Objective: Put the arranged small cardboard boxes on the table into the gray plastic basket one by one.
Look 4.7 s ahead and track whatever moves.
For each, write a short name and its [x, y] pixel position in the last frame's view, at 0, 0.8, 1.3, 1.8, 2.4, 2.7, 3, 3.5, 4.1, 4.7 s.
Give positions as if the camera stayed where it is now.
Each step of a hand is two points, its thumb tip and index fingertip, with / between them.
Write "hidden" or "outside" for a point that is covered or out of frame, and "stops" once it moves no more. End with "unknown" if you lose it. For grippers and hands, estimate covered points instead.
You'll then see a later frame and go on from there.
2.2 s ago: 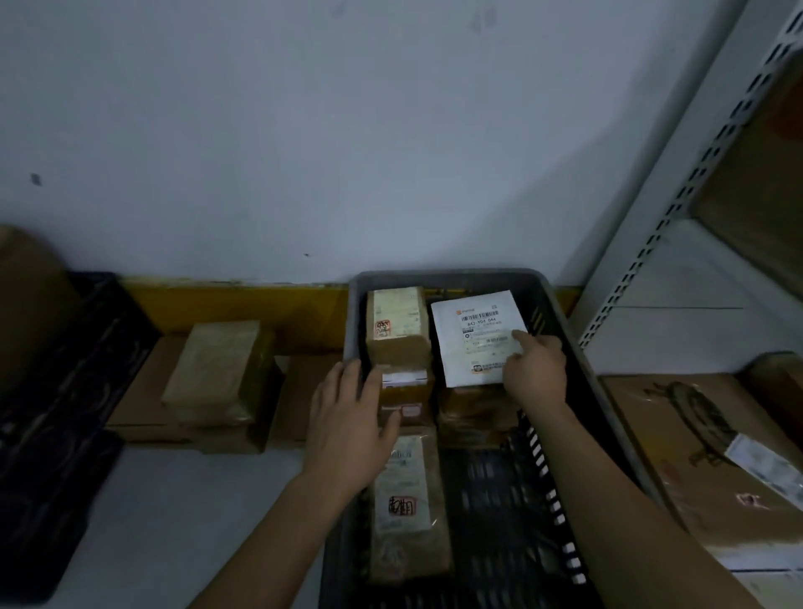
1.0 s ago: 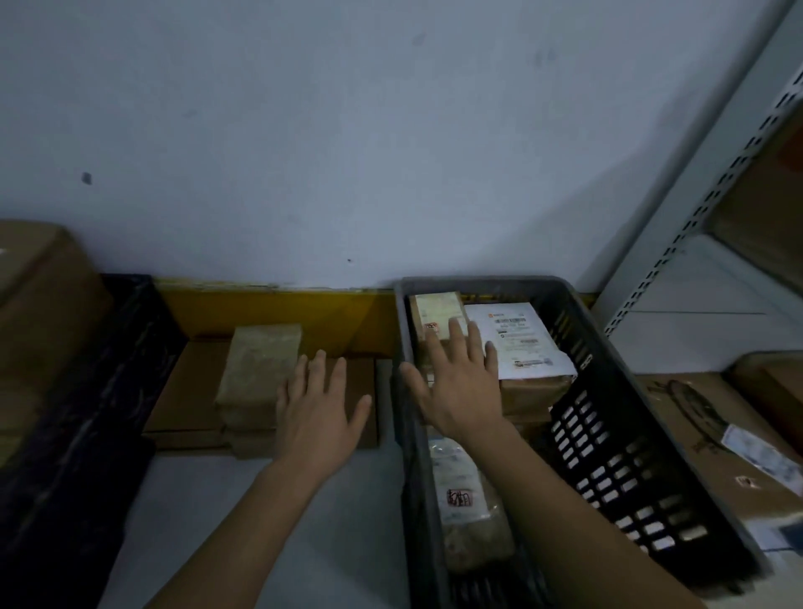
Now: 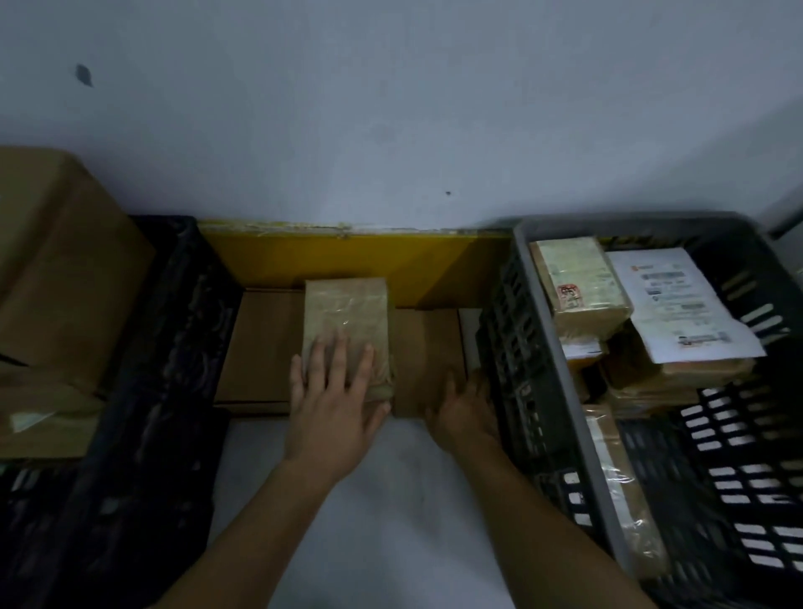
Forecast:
flat cardboard box with red-stamped label: [427, 359] [433, 356] [449, 333] [451, 354] [570, 414] [753, 479] outside [698, 501] [656, 497] [670, 504]
left hand: [388, 405]/[365, 351] [393, 405]/[366, 350] [474, 363]/[446, 323] [394, 360]/[402, 314] [489, 389]/[497, 348] [656, 444]/[667, 403] [687, 462]/[626, 384] [668, 475]/[603, 400] [668, 475]/[607, 398] [648, 467]/[597, 399]
right hand: [426, 408]/[455, 372] [452, 387]/[469, 352] [454, 428]/[482, 378] [477, 439]/[501, 383] [585, 453]/[643, 373] [785, 484]/outside outside [700, 502]/[667, 439] [677, 531]/[638, 457] [661, 455]/[652, 404]

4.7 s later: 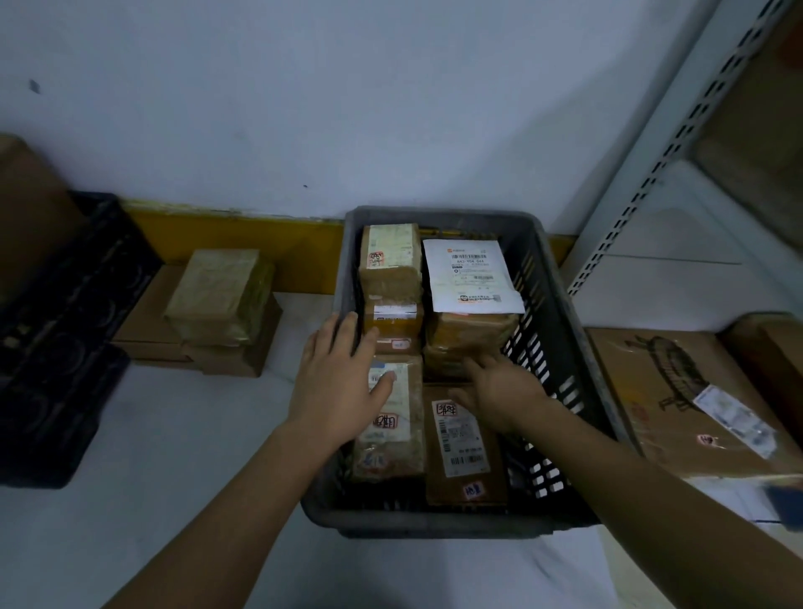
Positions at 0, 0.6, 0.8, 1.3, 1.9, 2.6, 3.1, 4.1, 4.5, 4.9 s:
cardboard box wrapped in shiny tape: [220, 296] [220, 296] [220, 296] [220, 296] [203, 266] [181, 275] [160, 264] [364, 299] [482, 358] [449, 373]
left hand: [393, 373]/[373, 329] [241, 348]/[223, 322] [214, 337]/[194, 304] [254, 317]/[219, 284] [191, 294]/[178, 270] [136, 318]/[115, 273] [124, 280]/[118, 245] [319, 327]/[337, 264] [382, 381]/[369, 332] [374, 382]/[357, 332]
right hand: [448, 392]/[462, 361] [264, 341]/[304, 295] [232, 347]/[272, 306] [244, 368]/[284, 335] [225, 328]/[267, 307] [162, 331]/[221, 288] [170, 326]/[203, 286] [303, 389]/[407, 323] [441, 430]/[517, 363] [416, 438]/[477, 373]

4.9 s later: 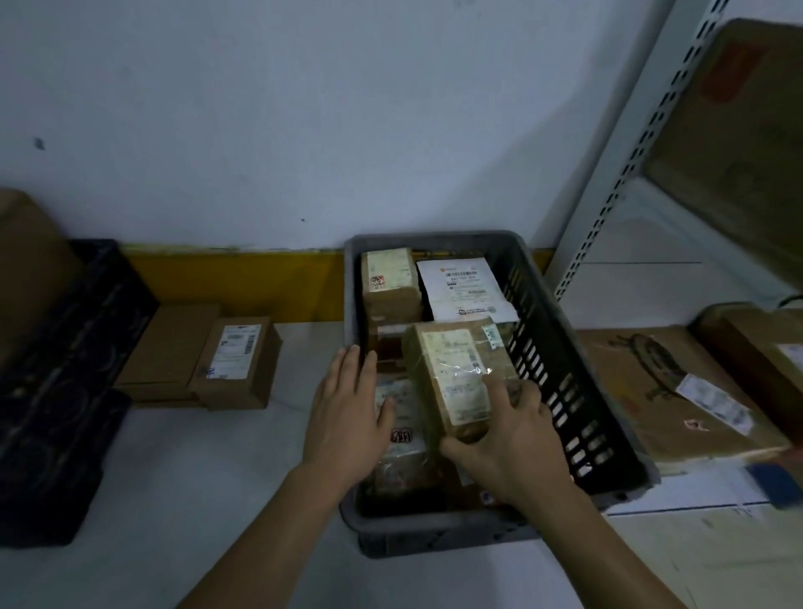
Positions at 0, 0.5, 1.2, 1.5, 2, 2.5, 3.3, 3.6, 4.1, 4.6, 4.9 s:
cardboard box wrapped in shiny tape: [462, 379] [498, 398] [479, 417] [486, 412] stops
thick cardboard box with blue-marked label: [236, 362] [236, 362] [236, 362] [236, 362] [236, 362] [236, 362] [258, 354] [262, 354] [244, 331] [286, 299] [331, 279]
left hand: [390, 396]/[369, 351] [393, 402]/[371, 351] [392, 406]/[370, 355] [391, 394]/[363, 351] [245, 381]/[222, 350] [218, 387]/[201, 355] [236, 381]/[240, 379] [210, 391]/[208, 375] [208, 371]/[197, 345] [227, 322]/[225, 292] [293, 314]/[276, 276]
right hand: [439, 443]/[485, 378] [471, 451]/[519, 397] [471, 467]/[492, 405] [438, 413]/[470, 374] [279, 364]/[318, 315] [234, 390]/[275, 355] [238, 393]/[280, 367] [228, 398]/[272, 375] [212, 379]/[262, 346] [234, 358]/[306, 316] [283, 347]/[358, 295]

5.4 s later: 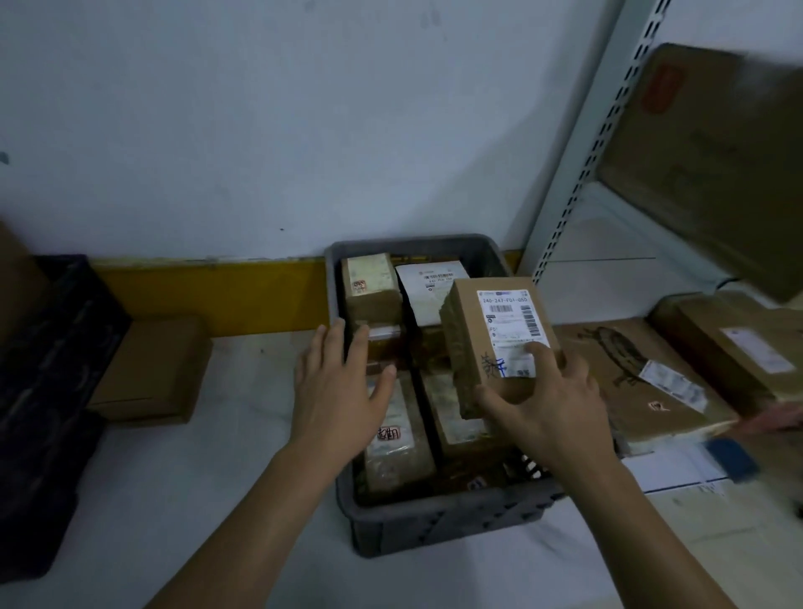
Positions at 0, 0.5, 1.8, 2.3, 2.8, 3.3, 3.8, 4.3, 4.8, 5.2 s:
thick cardboard box with blue-marked label: [502, 344] [417, 373] [395, 400] stops
flat cardboard box with handwriting above label: [151, 367] [151, 367] [151, 367] [151, 367] [151, 367] [159, 361] [124, 308] [160, 324] [206, 303] [386, 313]
left hand: [390, 366]/[363, 324] [373, 373]/[344, 340] [197, 397]/[162, 370] [151, 398]/[116, 367] [187, 395]/[144, 374] [192, 400]/[152, 377] [90, 337]/[131, 335] [102, 355]/[102, 329] [165, 341]/[165, 308] [277, 334]/[280, 293]
right hand: [479, 389]/[527, 347] [390, 427]/[437, 379] [215, 403]/[251, 344] [166, 403]/[213, 362] [187, 396]/[234, 367] [192, 402]/[230, 369] [172, 358]/[208, 344] [186, 351]/[205, 314] [233, 327]/[253, 287] [420, 342]/[441, 300]

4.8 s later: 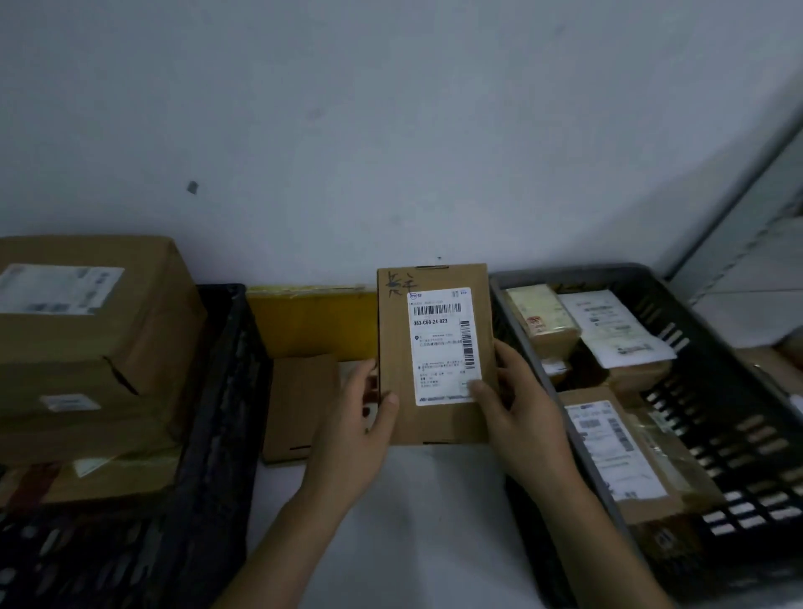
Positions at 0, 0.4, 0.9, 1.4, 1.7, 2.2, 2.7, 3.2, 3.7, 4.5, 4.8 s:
flat cardboard box with handwriting above label: [435, 354] [645, 373] [706, 430] [664, 455] [651, 458] [658, 449] stops
flat cardboard box with handwriting below label: [301, 406] [301, 406] [301, 406] [301, 406] [301, 406] [301, 406] [301, 406] [301, 406] [301, 406] [313, 381] [336, 359]
left hand: [393, 395]/[384, 357] [548, 398]/[511, 344] [620, 429]/[567, 380] [611, 437]/[562, 392] [610, 439]/[560, 395] [580, 438]/[525, 396] [388, 497]/[340, 457] [332, 488]/[290, 451] [341, 436]/[295, 410] [350, 422]/[305, 396] [347, 398]/[335, 377]
right hand: [473, 383]/[488, 338] [705, 410]/[724, 363] [755, 440]/[744, 395] [679, 478]/[663, 403] [649, 481]/[654, 415] [646, 421]/[652, 386] [475, 468]/[478, 405] [371, 487]/[398, 431] [362, 447]/[382, 411] [361, 429]/[382, 405] [379, 405]/[391, 383]

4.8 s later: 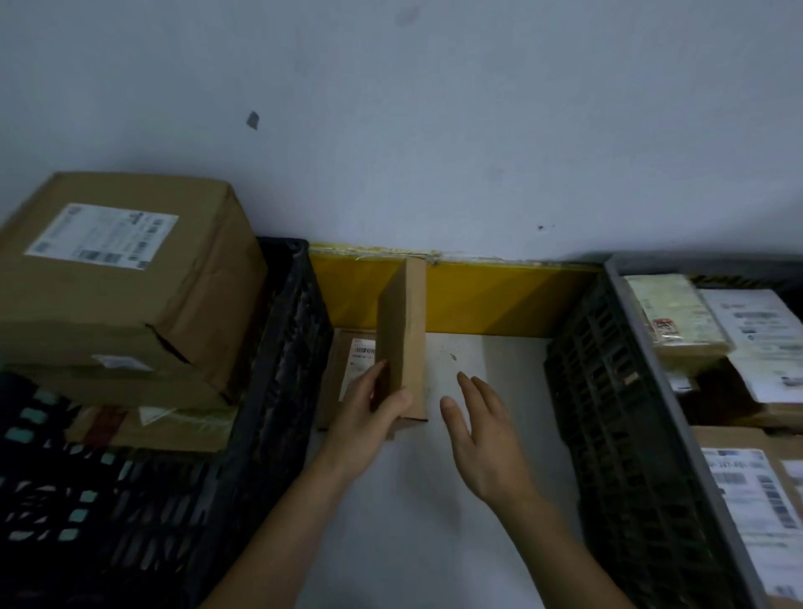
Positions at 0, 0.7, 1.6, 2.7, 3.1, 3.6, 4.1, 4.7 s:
flat cardboard box with handwriting below label: [401, 342] [443, 365] outside [782, 506] [789, 511] [801, 492] stops
left hand: [411, 392]/[398, 360] [371, 403]/[388, 363] [673, 456]/[620, 367] outside/[742, 416] outside/[733, 417] [757, 517]/[654, 434] [459, 589]/[395, 504] [372, 491]/[333, 443]
right hand: [446, 401]/[461, 373] [481, 412]/[503, 361] outside outside outside outside [552, 598]/[561, 482] [420, 486]/[444, 422]

